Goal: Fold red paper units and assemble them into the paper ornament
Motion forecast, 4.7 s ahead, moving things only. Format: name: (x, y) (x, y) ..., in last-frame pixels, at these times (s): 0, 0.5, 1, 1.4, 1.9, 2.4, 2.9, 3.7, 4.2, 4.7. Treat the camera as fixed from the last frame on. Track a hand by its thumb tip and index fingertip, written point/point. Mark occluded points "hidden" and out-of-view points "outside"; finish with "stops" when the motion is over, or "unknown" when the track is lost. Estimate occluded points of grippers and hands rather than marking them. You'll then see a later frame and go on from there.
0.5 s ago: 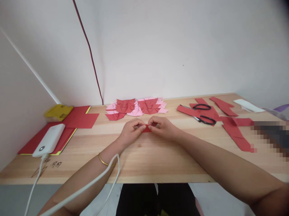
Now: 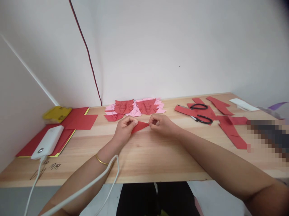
red folded paper triangle: (140, 126) (141, 125) (137, 119) (142, 120) (142, 123) (143, 120) (145, 127) (147, 129) stops
left hand: (138, 121)/(137, 124) (138, 121)/(136, 124) (135, 117)/(132, 119) (144, 127)/(143, 123) (146, 129)/(145, 127) (143, 125)/(140, 129) (137, 121)/(136, 117) (143, 136)/(150, 137) (142, 138)/(150, 138) (143, 138)/(150, 139)
right hand: (153, 126)/(152, 126) (154, 124)/(151, 124) (147, 127)/(147, 124) (147, 124)/(149, 125) (146, 126)/(148, 126) (148, 122)/(151, 124) (151, 124)/(154, 127) (151, 127)/(151, 127) (152, 128)/(154, 128) (153, 129)/(155, 129)

